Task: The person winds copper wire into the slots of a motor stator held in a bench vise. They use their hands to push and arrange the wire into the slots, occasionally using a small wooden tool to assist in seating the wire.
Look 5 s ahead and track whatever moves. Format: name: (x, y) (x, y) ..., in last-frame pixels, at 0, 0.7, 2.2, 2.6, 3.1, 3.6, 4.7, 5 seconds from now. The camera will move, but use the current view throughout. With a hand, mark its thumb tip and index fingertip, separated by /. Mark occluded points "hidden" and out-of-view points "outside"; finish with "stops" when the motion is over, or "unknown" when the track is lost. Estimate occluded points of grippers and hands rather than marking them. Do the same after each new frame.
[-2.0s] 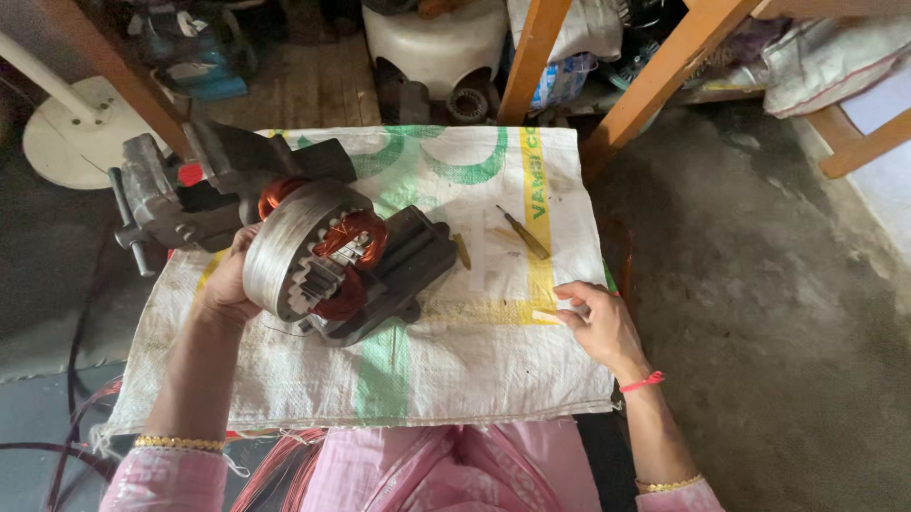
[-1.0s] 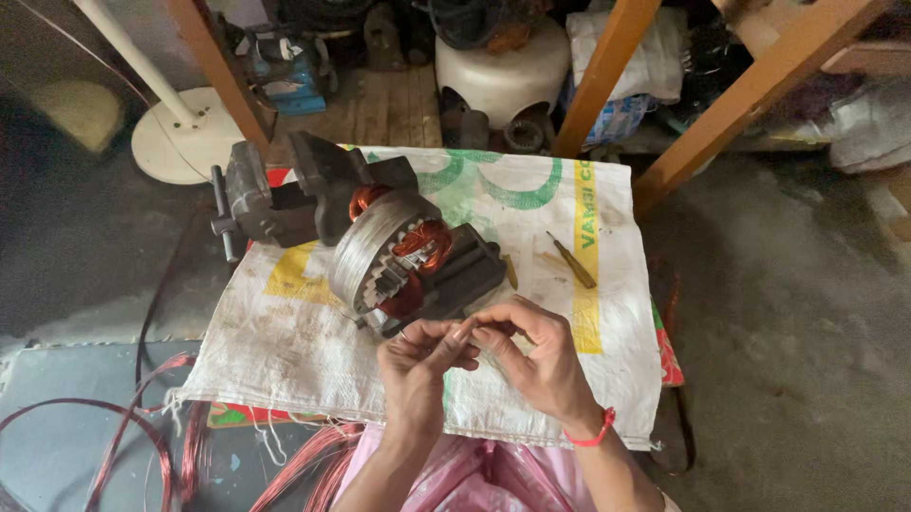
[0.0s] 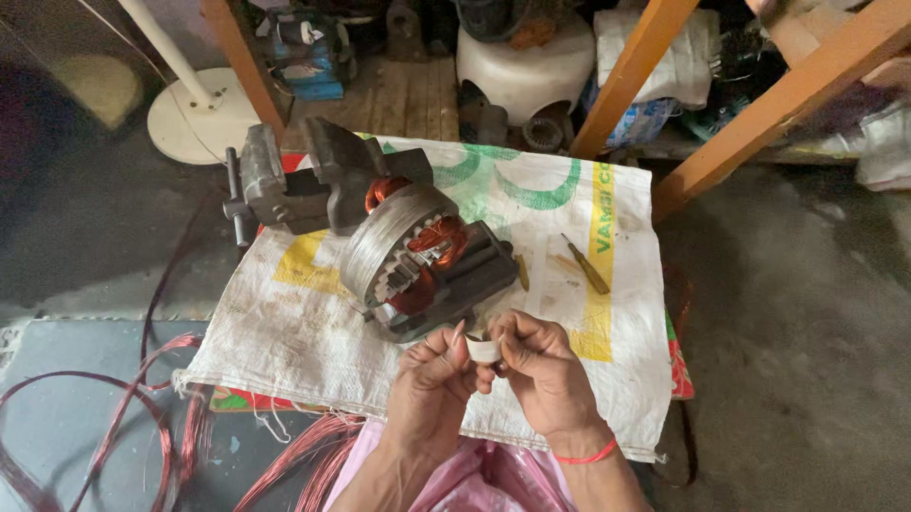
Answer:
white insulation paper strip: (483, 348) (494, 332) hidden (429, 416) (420, 343) (411, 273) stops
left hand: (457, 338)/(465, 353) (489, 388)/(496, 360) (444, 471)/(449, 449) (431, 425)/(429, 420) (412, 408)/(421, 389) (377, 353)/(370, 337) (385, 253)/(402, 229) (391, 253)/(405, 232)
right hand: (506, 333)/(499, 348) (497, 341)/(493, 353) (449, 466)/(468, 450) (451, 434)/(441, 408) (437, 395)/(434, 384) (425, 283)/(434, 288) (420, 275)/(419, 267) (420, 275)/(422, 271)

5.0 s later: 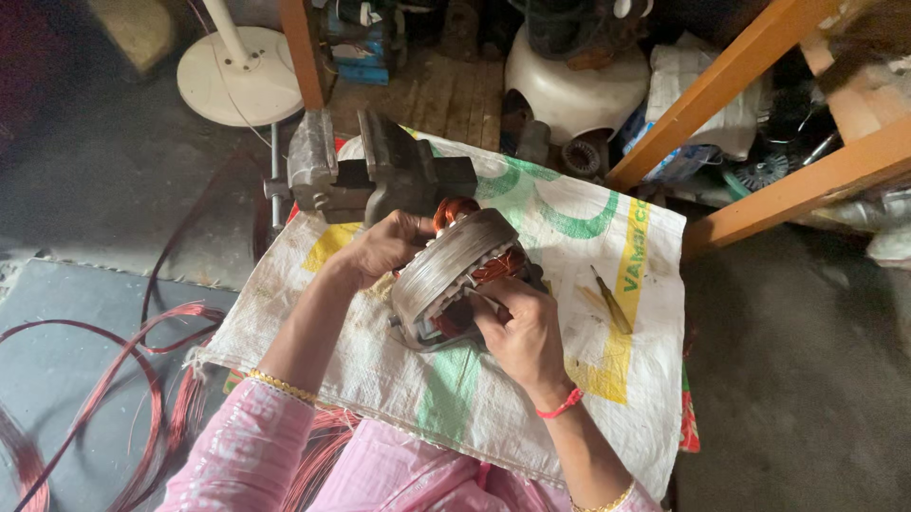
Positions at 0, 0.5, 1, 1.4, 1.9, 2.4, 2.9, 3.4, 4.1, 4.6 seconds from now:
left hand: (438, 265)/(455, 246) (437, 261)/(453, 242) (438, 263)/(456, 243) (436, 262)/(456, 240) (431, 263)/(451, 241) (428, 264)/(450, 242) (430, 263)/(453, 245) (431, 260)/(448, 247) (432, 267)/(448, 254) (427, 254)/(433, 247)

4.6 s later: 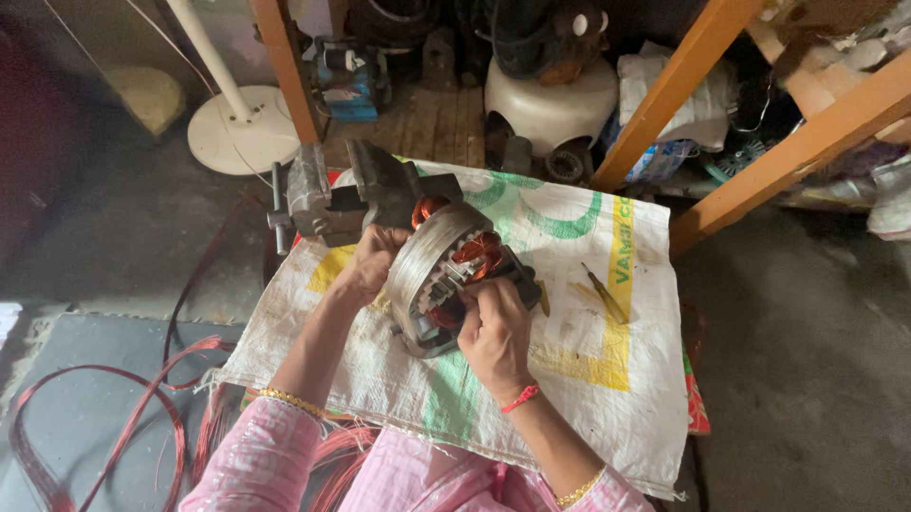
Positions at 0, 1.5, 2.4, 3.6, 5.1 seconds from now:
white insulation paper strip: (454, 282) (476, 296) (476, 296) (459, 287) (462, 282)
left hand: (420, 260)/(426, 252) (426, 260)/(432, 255) (419, 217)/(439, 211) (406, 221)/(430, 235) (434, 245)/(426, 238)
right hand: (474, 300)/(471, 292) (466, 333)/(536, 237) (435, 343)/(476, 223) (468, 297)/(472, 296) (470, 302)/(469, 290)

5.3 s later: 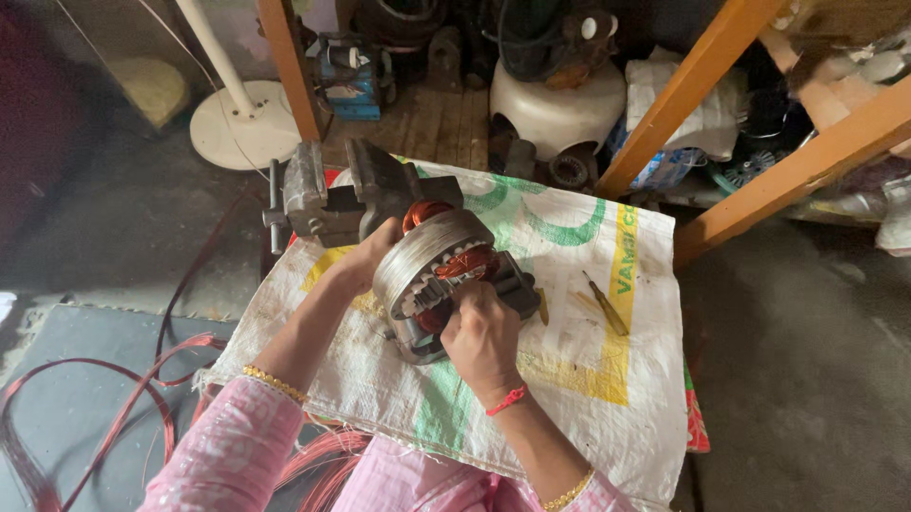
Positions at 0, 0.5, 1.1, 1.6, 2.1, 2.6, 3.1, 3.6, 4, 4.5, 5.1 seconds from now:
white insulation paper strip: (451, 284) (457, 293) (457, 293) (457, 293) (457, 293) (454, 292) (458, 291) (453, 285) (453, 287) (457, 294) (462, 302)
left hand: (428, 255)/(431, 248) (409, 243)/(424, 248) (419, 240)/(429, 247) (433, 243)/(430, 248) (427, 240)/(424, 249) (420, 243)/(432, 251) (432, 261)/(439, 238) (430, 253)/(439, 245) (425, 246)/(429, 242) (436, 266)/(442, 248) (417, 235)/(429, 243)
right hand: (460, 305)/(459, 297) (414, 341)/(439, 303) (365, 313)/(460, 216) (374, 293)/(461, 221) (385, 314)/(472, 227) (460, 307)/(463, 309) (464, 303)/(468, 306) (457, 298)/(461, 301) (462, 302)/(465, 301) (457, 306)/(459, 295) (456, 272)/(487, 209)

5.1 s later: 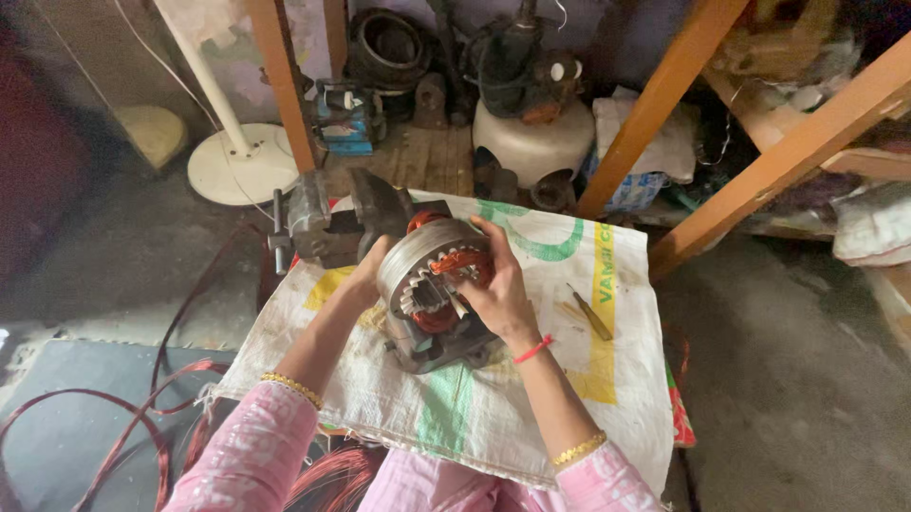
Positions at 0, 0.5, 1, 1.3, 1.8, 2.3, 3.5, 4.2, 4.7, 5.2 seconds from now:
left hand: (412, 251)/(423, 257) (428, 251)/(441, 251) (416, 244)/(440, 250) (413, 244)/(432, 253) (427, 260)/(428, 263) (430, 261)/(436, 263) (433, 252)/(446, 244) (427, 256)/(441, 261) (419, 246)/(436, 250) (414, 246)/(436, 252)
right hand: (450, 274)/(475, 217) (465, 266)/(469, 225) (459, 270)/(489, 225) (456, 310)/(462, 306) (459, 308)/(462, 311) (455, 305)/(458, 307) (456, 317)/(465, 295) (469, 281)/(484, 221) (469, 271)/(468, 221) (451, 306)/(465, 295)

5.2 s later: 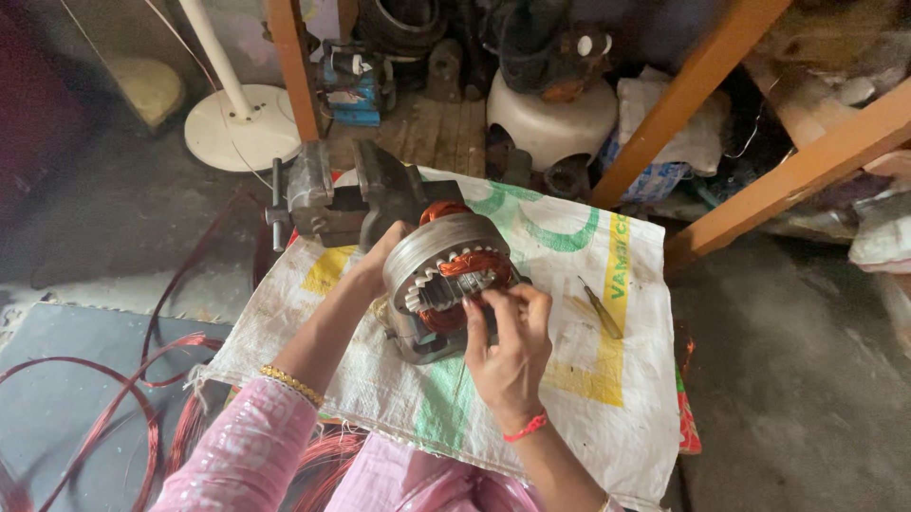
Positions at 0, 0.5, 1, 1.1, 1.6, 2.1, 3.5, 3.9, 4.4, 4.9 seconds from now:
left hand: (426, 234)/(449, 242) (432, 237)/(444, 250) (432, 228)/(450, 240) (435, 231)/(451, 241) (417, 228)/(434, 246) (392, 174)/(408, 194) (507, 242)/(498, 229) (436, 223)/(426, 225) (433, 284)/(434, 245) (438, 251)/(447, 240)
right hand: (468, 307)/(484, 297) (471, 303)/(474, 307) (471, 308)/(474, 306) (469, 310)/(473, 306) (461, 338)/(465, 315) (450, 335)/(464, 320) (471, 340)/(483, 313) (476, 309)/(480, 306) (480, 301)/(484, 307) (481, 299)/(484, 301)

